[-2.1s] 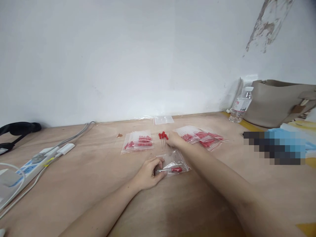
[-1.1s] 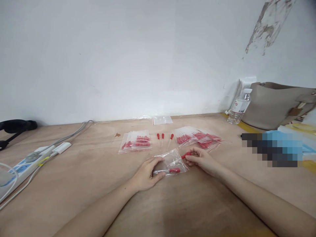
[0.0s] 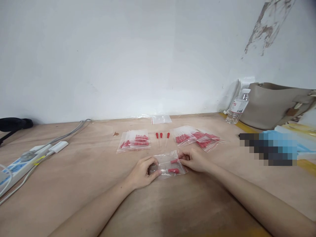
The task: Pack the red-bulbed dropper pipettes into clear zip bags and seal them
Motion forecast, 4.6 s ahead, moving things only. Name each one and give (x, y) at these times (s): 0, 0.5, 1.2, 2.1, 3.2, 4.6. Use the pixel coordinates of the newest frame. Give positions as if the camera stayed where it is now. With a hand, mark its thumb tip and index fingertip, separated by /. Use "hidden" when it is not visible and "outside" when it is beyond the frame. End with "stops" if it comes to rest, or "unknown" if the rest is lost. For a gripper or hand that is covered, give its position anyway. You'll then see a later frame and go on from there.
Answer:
red-bulbed dropper pipette: (168, 138) (168, 138) (172, 135) (185, 152) hidden hidden
red-bulbed dropper pipette: (161, 138) (161, 138) (161, 138) (161, 138) hidden (188, 148)
left hand: (160, 171)/(159, 167) (162, 174)/(156, 166) (157, 170)/(156, 167) (159, 171)/(151, 170) (161, 173)/(158, 166) (164, 176)/(164, 159)
right hand: (179, 161)/(178, 163) (179, 153)/(177, 153) (172, 134)/(171, 130) (185, 150)/(189, 149) unknown

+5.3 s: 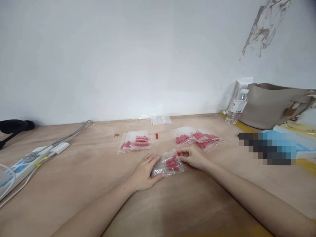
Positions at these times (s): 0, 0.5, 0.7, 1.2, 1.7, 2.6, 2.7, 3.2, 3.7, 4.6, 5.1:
clear zip bag with red droppers: (168, 163) (168, 163) (168, 162) (169, 163) (168, 164) (168, 163) (168, 163) (169, 162) (170, 166) (182, 142) hidden
red-bulbed dropper pipette: (157, 139) (157, 139) (157, 139) (157, 139) (157, 137) (182, 151) (180, 153) (170, 156) hidden hidden hidden
stack of zip bags with red droppers: (134, 142) (134, 142) (134, 142) (134, 142) (134, 142) (134, 142) (134, 142) (134, 142) (134, 142) (136, 141) (157, 140)
left hand: (164, 175)/(163, 155) (164, 174)/(163, 155) (163, 174)/(162, 155) (163, 175)/(165, 160) (162, 174)/(165, 160) (162, 173)/(165, 158) (162, 173)/(165, 158) (162, 173)/(165, 157) (164, 176)/(167, 159) (145, 148)/(144, 137) (170, 148)/(168, 136)
right hand: (176, 158)/(174, 157) (175, 154)/(176, 154) (173, 155)/(174, 155) (176, 145)/(174, 145) (157, 141)/(158, 136) (182, 150)/(186, 147) (180, 153)/(183, 151) (174, 155)/(173, 154) (174, 155)/(178, 156) (185, 147)/(184, 140) (187, 149)/(183, 142)

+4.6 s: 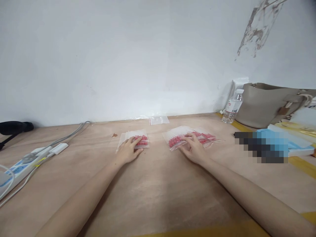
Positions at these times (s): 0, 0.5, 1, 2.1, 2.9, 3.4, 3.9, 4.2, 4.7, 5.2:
stack of zip bags with red droppers: (133, 141) (154, 140) (153, 140) hidden hidden hidden hidden hidden hidden hidden
clear zip bag with red droppers: hidden hidden (142, 143) (147, 141) (146, 142) (145, 141) (144, 143) (144, 144) (139, 146) (109, 147)
left hand: (142, 148)/(142, 137) (167, 148)/(165, 136) (146, 152)/(146, 142) (147, 154)/(152, 147) (152, 149)/(155, 150) (149, 148)/(149, 150) (136, 151)/(136, 154) (135, 154)/(131, 155) (145, 152)/(145, 145) (123, 150)/(124, 142)
right hand: (182, 146)/(181, 140) (183, 148)/(180, 142) (154, 153)/(148, 144) (157, 145)/(158, 148) (155, 148)/(156, 149) (157, 146)/(158, 148) (157, 147)/(157, 148) (157, 149)/(156, 148) (179, 139)/(171, 134) (172, 133)/(167, 131)

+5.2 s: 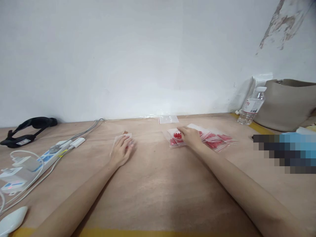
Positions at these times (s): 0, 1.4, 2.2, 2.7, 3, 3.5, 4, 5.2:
clear zip bag with red droppers: (175, 135) (156, 140) (157, 140) (156, 142) (157, 142) (129, 134) (122, 142) (118, 142)
clear zip bag with red droppers: hidden hidden hidden hidden hidden (174, 138) (161, 140) (158, 142)
left hand: (133, 146)/(135, 139) (160, 148)/(163, 148) (157, 148)/(159, 148) (148, 151)/(146, 151) (160, 152)/(161, 141) (130, 132)/(134, 128) (123, 150)/(127, 144) (159, 151)/(162, 147)
right hand: (182, 132)/(177, 130) (166, 146)/(167, 148) (168, 146)/(168, 147) (167, 147)/(168, 148) (169, 152)/(168, 138) (184, 144)/(178, 138) (162, 145)/(156, 141) (167, 146)/(168, 148)

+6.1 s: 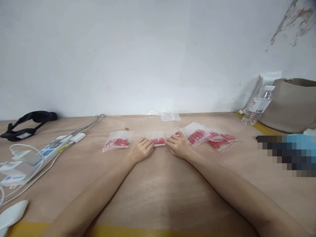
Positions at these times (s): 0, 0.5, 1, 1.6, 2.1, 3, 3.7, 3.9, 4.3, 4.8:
clear zip bag with red droppers: (157, 138) (157, 138) (143, 134) (119, 139) stops
clear zip bag with red droppers: hidden hidden (178, 139) (165, 142) (165, 138) (165, 139) (165, 138) (166, 137) (167, 137) (165, 138)
left hand: (154, 146)/(153, 148) (149, 147)/(148, 145) (137, 140)/(143, 136) (137, 151)/(138, 142) (166, 148)/(171, 144) (167, 148)/(171, 143) (166, 144)/(167, 145) (162, 144)/(162, 145) (162, 143)/(160, 145) (161, 144)/(158, 147)
right hand: (167, 143)/(167, 145) (168, 143)/(169, 145) (170, 148)/(172, 139) (162, 151)/(163, 142) (179, 146)/(173, 143) (178, 143)/(174, 144) (176, 142)/(174, 143) (178, 140)/(177, 142) (177, 141)/(177, 143) (162, 144)/(163, 145)

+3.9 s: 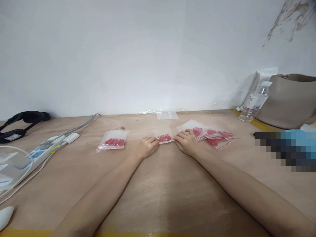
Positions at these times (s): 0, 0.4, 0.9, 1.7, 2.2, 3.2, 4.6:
clear zip bag with red droppers: (163, 136) (164, 136) (162, 137) (163, 137) (138, 123) (122, 138) (122, 138)
clear zip bag with red droppers: hidden hidden hidden hidden (189, 133) (166, 138) (164, 137)
left hand: (159, 143)/(159, 144) (158, 142)/(156, 145) (158, 143)/(155, 146) (160, 145)/(161, 137) (135, 126)/(139, 123) (162, 149)/(166, 143) (167, 144)/(168, 146)
right hand: (175, 139)/(174, 140) (174, 140)/(174, 141) (159, 143)/(160, 144) (175, 143)/(174, 143) (193, 142)/(187, 137) (179, 146)/(173, 142) (176, 142)/(176, 145)

